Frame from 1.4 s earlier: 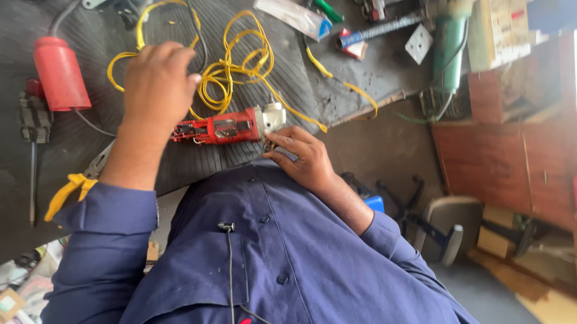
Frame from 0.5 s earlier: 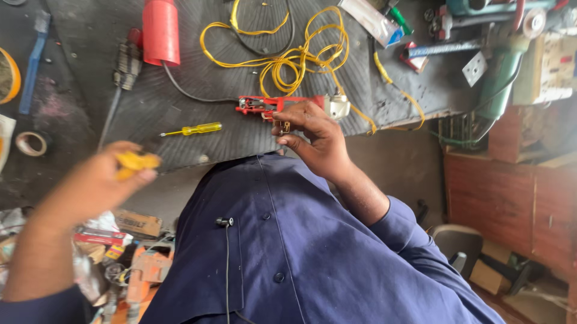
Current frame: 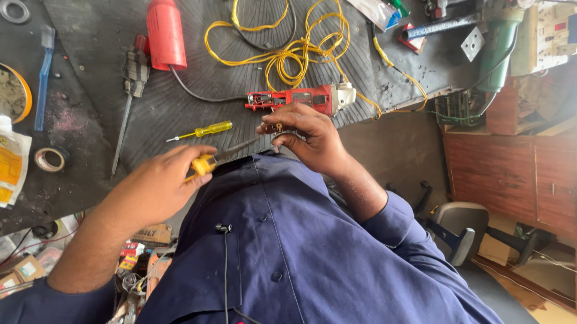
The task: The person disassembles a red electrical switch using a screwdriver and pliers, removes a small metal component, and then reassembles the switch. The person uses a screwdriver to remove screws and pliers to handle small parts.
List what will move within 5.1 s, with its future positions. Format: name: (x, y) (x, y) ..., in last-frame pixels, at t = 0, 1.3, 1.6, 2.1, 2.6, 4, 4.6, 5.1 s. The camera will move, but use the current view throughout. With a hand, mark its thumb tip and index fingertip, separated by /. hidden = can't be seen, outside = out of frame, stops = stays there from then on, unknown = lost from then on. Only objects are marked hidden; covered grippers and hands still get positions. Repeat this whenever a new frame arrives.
yellow-handled needle-nose pliers: (213, 161) (231, 162) (227, 154) (225, 146) (225, 138) (173, 113) (177, 106) (177, 106)
small brass switch component: (276, 129) (285, 145) (278, 141) (276, 149) (276, 139) (274, 139) (267, 148) (272, 140)
left hand: (211, 178)/(210, 151) (229, 173)/(220, 154) (212, 162)/(217, 141) (208, 144)/(212, 134) (210, 139)/(216, 125) (174, 131)/(159, 103) (258, 150)/(255, 140) (264, 143)/(264, 134)
right hand: (270, 144)/(264, 118) (280, 153)/(277, 135) (279, 147)/(273, 135) (281, 137)/(274, 156) (277, 151)/(270, 142) (283, 146)/(278, 130) (270, 158)/(265, 135) (274, 148)/(270, 132)

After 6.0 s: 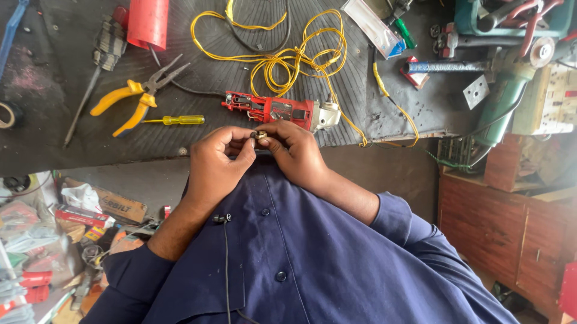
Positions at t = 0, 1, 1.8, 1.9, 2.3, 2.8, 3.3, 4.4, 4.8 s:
yellow-handled needle-nose pliers: (149, 88) (149, 88) (149, 88) (149, 88) (149, 88) (149, 88) (149, 88) (218, 161) (221, 166)
small brass switch component: (260, 136) (284, 155) (250, 155) (238, 155) (195, 163) (195, 171) (213, 154) (274, 140) (277, 146)
left hand: (252, 139)/(252, 133) (277, 160)/(276, 153) (242, 158)/(238, 152) (230, 154)/(226, 151) (187, 157)/(184, 157) (178, 176)/(181, 163) (185, 146)/(184, 123) (212, 184)/(211, 155) (221, 188)/(208, 160)
right hand: (264, 140)/(259, 128) (285, 164)/(277, 154) (250, 169)/(250, 155) (239, 167)/(239, 154) (194, 175)/(195, 163) (195, 183)/(198, 170) (218, 160)/(218, 146) (271, 147)/(270, 130) (272, 155)/(271, 135)

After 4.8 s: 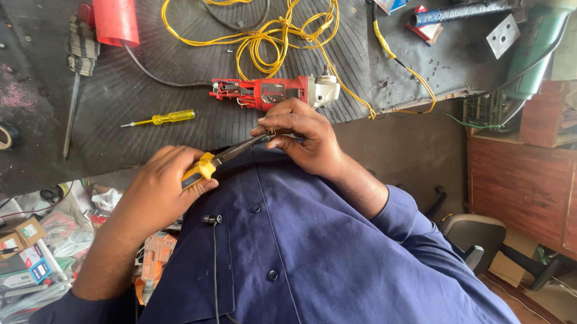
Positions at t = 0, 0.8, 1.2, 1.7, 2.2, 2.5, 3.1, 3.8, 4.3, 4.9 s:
yellow-handled needle-nose pliers: (215, 161) (224, 162) (162, 106) (150, 87) stops
small brass switch component: (270, 132) (276, 129) (275, 119) (260, 122) (256, 123) (259, 120) (255, 116) (256, 112) (270, 98) hidden
left hand: (218, 184)/(201, 156) (220, 183)/(211, 160) (174, 138)/(149, 101) (250, 129)/(246, 112) (245, 127)/(240, 116) (245, 124)/(240, 115) (243, 118)/(237, 110) (247, 120)/(244, 102) (239, 118)/(244, 106) (237, 127)/(235, 113)
right hand: (267, 143)/(261, 122) (273, 139)/(270, 120) (273, 127)/(275, 109) (257, 141)/(259, 114) (259, 133)/(258, 118) (262, 128)/(259, 112) (262, 128)/(259, 110) (264, 120)/(258, 103) (272, 105)/(266, 91) (246, 129)/(245, 116)

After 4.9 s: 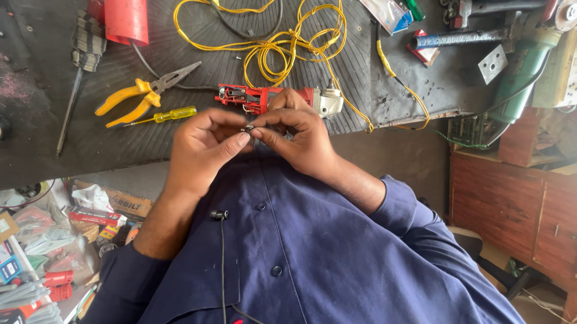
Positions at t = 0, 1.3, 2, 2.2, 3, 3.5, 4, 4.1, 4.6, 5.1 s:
small brass switch component: hidden (211, 142) (187, 156) (187, 157) (190, 154) (193, 162) (220, 147) (233, 146) (246, 128) (254, 121)
left hand: (245, 134)/(243, 120) (187, 141)/(191, 129) (169, 158)/(171, 145) (165, 159)/(170, 149) (175, 155)/(183, 146) (176, 160)/(181, 158) (205, 153)/(208, 144) (223, 163)/(228, 154) (255, 145)/(250, 140) (254, 132)/(247, 114)
right hand: (253, 136)/(253, 124) (223, 151)/(223, 130) (198, 167)/(195, 142) (196, 165)/(193, 141) (191, 165)/(192, 142) (200, 171)/(201, 148) (227, 151)/(223, 135) (238, 144)/(231, 134) (267, 134)/(249, 122) (265, 123)/(257, 104)

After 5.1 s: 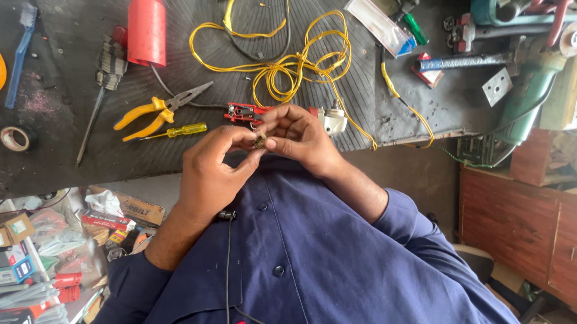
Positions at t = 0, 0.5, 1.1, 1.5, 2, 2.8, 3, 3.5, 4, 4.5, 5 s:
small brass switch component: (260, 140) (257, 131) (257, 135) (261, 131) (264, 138) (256, 133) (255, 134) (254, 127) (258, 132) (259, 132) (250, 135)
left hand: (259, 150)/(253, 134) (251, 138)/(247, 122) (256, 149)/(248, 146) (254, 146)/(252, 131) (259, 148)/(254, 133) (249, 139)/(244, 126) (245, 136)/(237, 122) (251, 134)/(246, 125) (254, 136)/(253, 131) (231, 134)/(230, 124) (251, 147)/(252, 143)
right hand: (270, 141)/(263, 123) (269, 136)/(258, 118) (266, 150)/(259, 126) (271, 140)/(266, 123) (270, 144)/(266, 130) (263, 143)/(259, 125) (262, 148)/(258, 124) (259, 140)/(258, 122) (260, 143)/(263, 123) (262, 145)/(262, 125) (259, 149)/(257, 131)

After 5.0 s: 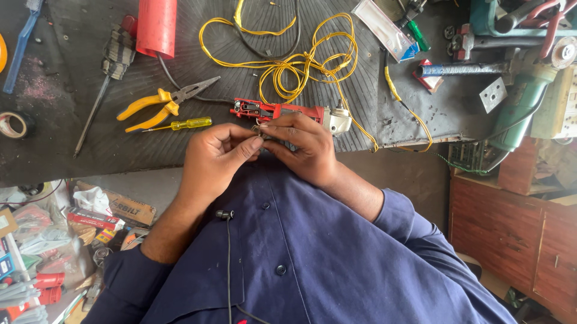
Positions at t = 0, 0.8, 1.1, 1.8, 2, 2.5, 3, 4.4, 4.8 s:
yellow-handled needle-nose pliers: (177, 97) (177, 97) (177, 97) (177, 97) (177, 97) (177, 97) (168, 92) (168, 216) (156, 222)
small brass switch component: (257, 130) (257, 134) (257, 136) (228, 138) (219, 139) (225, 146) (236, 165) (249, 176) (237, 191)
left hand: (258, 142)/(258, 138) (247, 138)/(242, 133) (250, 143)/(248, 144) (217, 151)/(214, 140) (204, 149)/(198, 141) (202, 154)/(205, 146) (161, 117)/(141, 90) (139, 242)/(152, 263) (122, 244)/(140, 264)
right hand: (265, 144)/(265, 125) (259, 146)/(263, 129) (258, 144)/(264, 132) (232, 145)/(234, 131) (226, 146)/(226, 135) (231, 151)/(228, 141) (234, 177)/(238, 161) (240, 183)/(254, 168) (236, 200)/(245, 185)

